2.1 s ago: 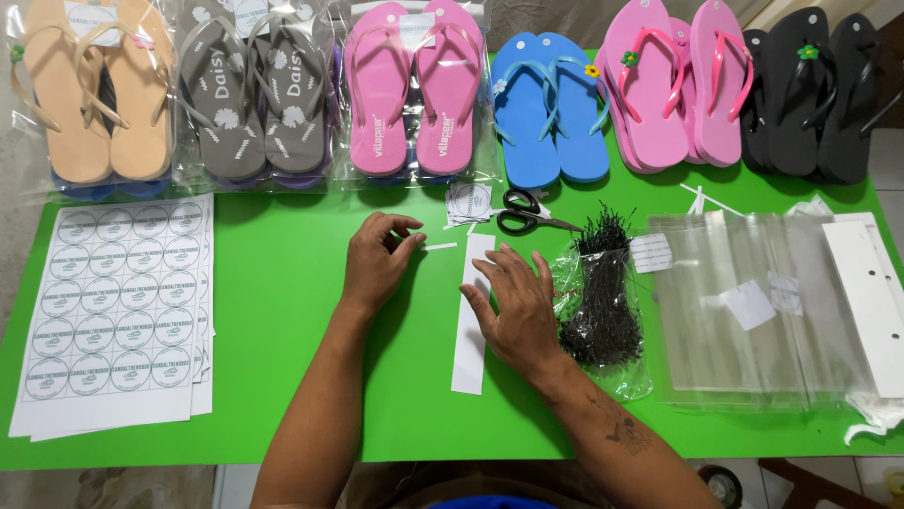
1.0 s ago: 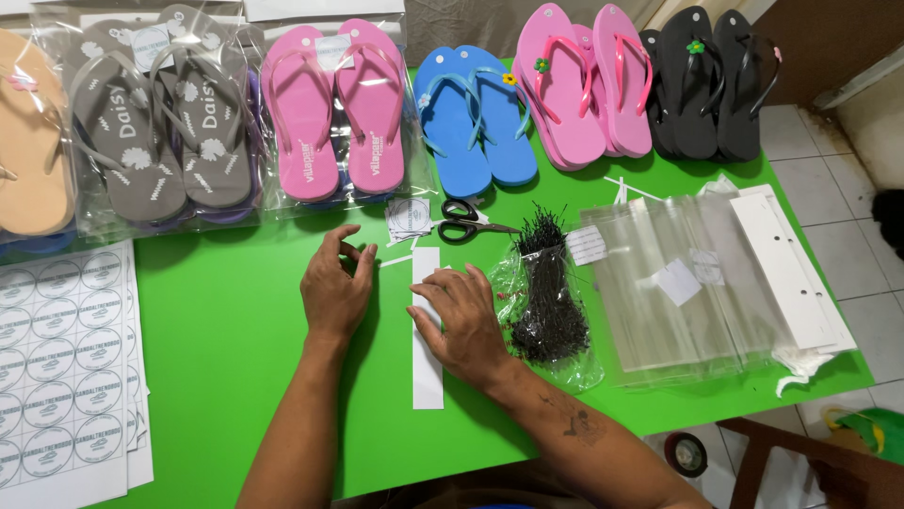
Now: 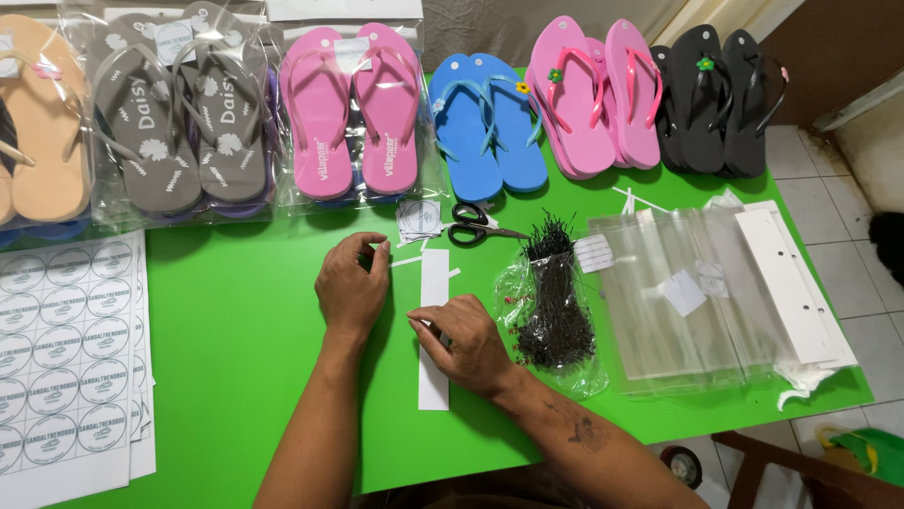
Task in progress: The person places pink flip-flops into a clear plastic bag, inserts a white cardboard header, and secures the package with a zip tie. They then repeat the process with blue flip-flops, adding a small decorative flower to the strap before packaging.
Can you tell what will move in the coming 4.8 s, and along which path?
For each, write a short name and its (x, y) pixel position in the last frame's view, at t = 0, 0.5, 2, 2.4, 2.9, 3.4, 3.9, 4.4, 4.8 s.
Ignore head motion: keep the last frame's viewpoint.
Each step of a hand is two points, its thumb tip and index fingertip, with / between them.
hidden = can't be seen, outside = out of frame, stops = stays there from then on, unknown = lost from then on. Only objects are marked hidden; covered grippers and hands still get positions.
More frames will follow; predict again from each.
blue flip-flop with white flower: (466, 129) (466, 129) (466, 129) (466, 129) (466, 129) (487, 105) (465, 142) (409, 260) (393, 257)
blue flip-flop with yellow flower: (514, 124) (514, 124) (514, 124) (514, 124) (506, 115) (520, 99) (509, 130) (455, 226) (451, 234)
left hand: (385, 245)/(381, 242) (385, 248)/(383, 243) (386, 247)/(382, 245) (388, 247)/(383, 245) (386, 248)/(382, 244) (382, 244)/(378, 241) (379, 239)/(375, 236) (405, 263)/(413, 248) (401, 262)/(406, 244)
right hand: (414, 327)/(413, 318) (415, 329)/(414, 320) (418, 330)/(413, 319) (479, 269)/(476, 259) (483, 140)/(515, 121) (518, 94)/(525, 102) (518, 144)/(521, 155) (441, 273)/(453, 271) (435, 272)/(439, 264)

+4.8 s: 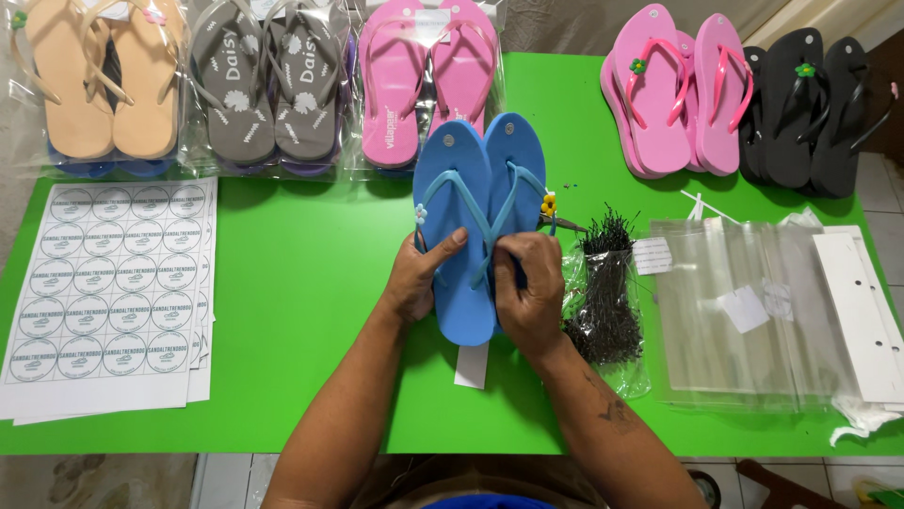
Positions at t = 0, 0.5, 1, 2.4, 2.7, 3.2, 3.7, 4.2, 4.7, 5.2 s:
blue flip-flop with white flower: (456, 230) (434, 224) (425, 219) (429, 217) (429, 216) (428, 219) (387, 226) (383, 241) stops
blue flip-flop with yellow flower: (517, 215) (512, 223) (515, 216) (514, 215) (515, 214) (515, 215) (523, 218) (572, 235) stops
left hand: (462, 238)/(467, 222) (434, 216)/(447, 209) (382, 199)/(423, 191) (350, 202)/(418, 183) (352, 203)/(419, 185) (398, 205)/(424, 188) (397, 208)/(433, 183) (409, 224)/(452, 209) stops
right hand: (494, 251)/(501, 243) (520, 235)/(544, 203) (540, 230)/(551, 202) (565, 228)/(548, 200) (566, 228)/(552, 200) (565, 229)/(551, 200) (553, 232)/(536, 211) (577, 241)/(507, 223) stops

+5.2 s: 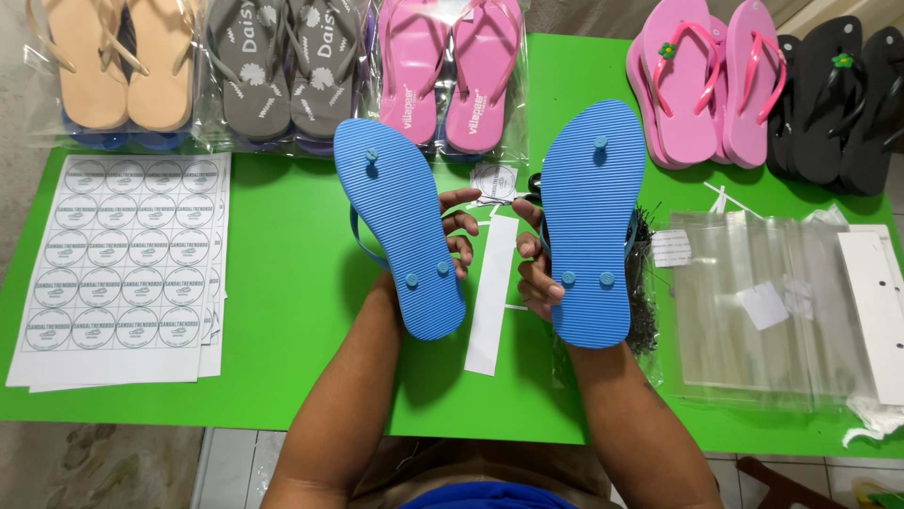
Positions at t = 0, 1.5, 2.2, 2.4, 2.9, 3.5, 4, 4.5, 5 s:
blue flip-flop with white flower: (403, 228) (370, 273) (387, 268) (389, 269) (393, 283) (390, 279) (384, 270) stops
blue flip-flop with yellow flower: (592, 223) (474, 245) (455, 258) (456, 259) (460, 252) (459, 252) (451, 259) stops
left hand: (427, 203)/(475, 193) (356, 278)/(321, 254) (372, 270)/(346, 249) (356, 237)/(344, 217) (428, 212)/(425, 186) (449, 220)/(426, 183) (461, 230)/(433, 163) (619, 350)/(620, 298) (661, 390)/(658, 314)
right hand: (599, 237)/(522, 205) (504, 247)/(503, 219) (458, 283)/(486, 217) (448, 291)/(478, 226) (410, 351)/(412, 292) (410, 351)/(411, 291) (441, 315)/(441, 279) (712, 209)/(676, 205) (666, 205)/(666, 221)

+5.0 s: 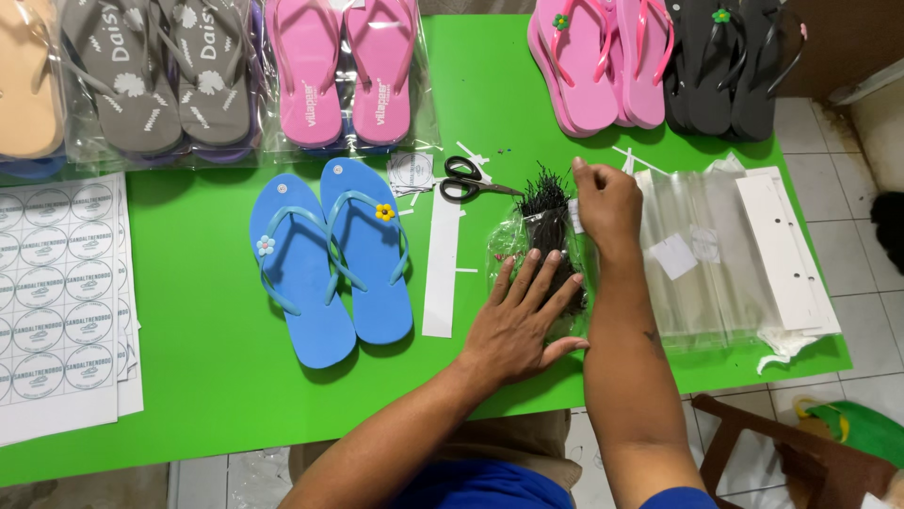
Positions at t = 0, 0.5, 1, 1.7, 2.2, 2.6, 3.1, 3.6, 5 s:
thin black tie: hidden hidden hidden (572, 173) (605, 126) (682, 76) (514, 149) (416, 202) (403, 224)
left hand: (585, 344)/(575, 272) (584, 343)/(573, 273) (589, 350)/(574, 276) (577, 329)/(570, 270) (582, 335)/(568, 273) (575, 332)/(572, 272) (542, 324)/(536, 309) (288, 251)/(290, 239) (331, 249)/(319, 218)
right hand: (576, 165)/(580, 181) (566, 167)/(568, 169) (607, 144)/(610, 145) (583, 154)/(582, 152) (623, 107)/(626, 109) (678, 78)/(677, 81) (523, 151)/(525, 151) (424, 206)/(424, 211) (415, 226)/(412, 229)

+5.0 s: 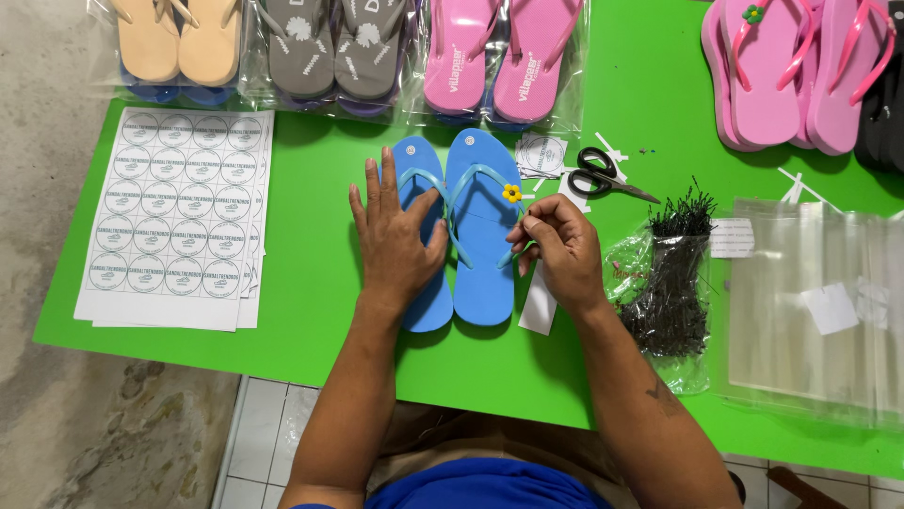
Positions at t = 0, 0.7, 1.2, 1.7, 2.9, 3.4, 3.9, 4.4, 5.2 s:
blue flip-flop with white flower: (422, 236) (422, 236) (422, 236) (422, 236) (403, 237) (400, 239) (404, 238) (417, 232) (418, 233)
thin black tie: (520, 215) (503, 222) (498, 222) (451, 217) (457, 211) (459, 213) (455, 214) (472, 204) (468, 211)
left hand: (441, 226)/(437, 193) (442, 225)/(448, 206) (438, 221)/(435, 216) (426, 220)/(420, 219) (434, 213)/(429, 196) (410, 270)/(397, 251) (437, 219)/(429, 213) (464, 207)/(459, 198) (459, 206)/(461, 187)
right hand: (531, 220)/(527, 222) (513, 223)/(511, 224) (507, 222)/(507, 221) (468, 215)/(469, 207) (470, 220)/(472, 209) (469, 220)/(470, 211) (471, 219)/(474, 212) (481, 214)/(483, 210) (476, 218)/(476, 214)

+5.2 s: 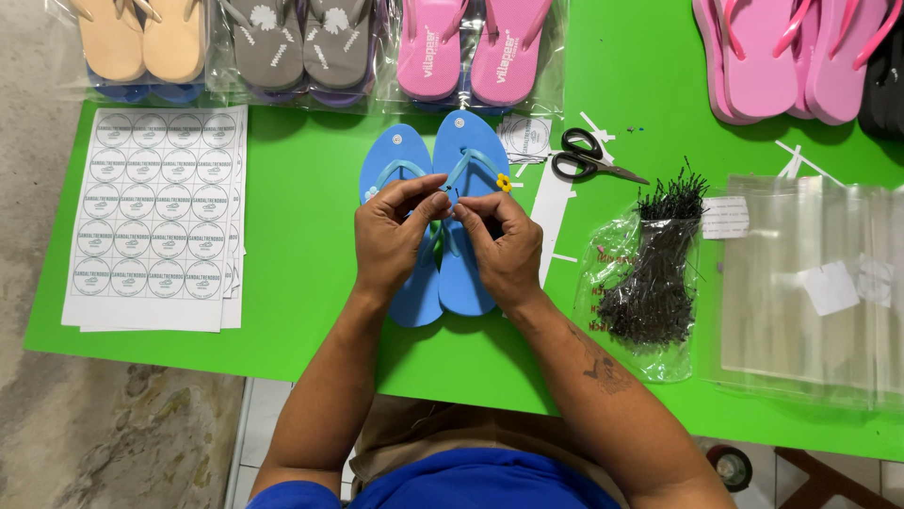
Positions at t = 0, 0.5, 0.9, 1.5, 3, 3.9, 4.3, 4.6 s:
left hand: (442, 197)/(443, 177) (444, 200)/(444, 177) (444, 202)/(446, 179) (447, 204)/(449, 184) (450, 204)/(454, 195) (452, 208)/(446, 203) stops

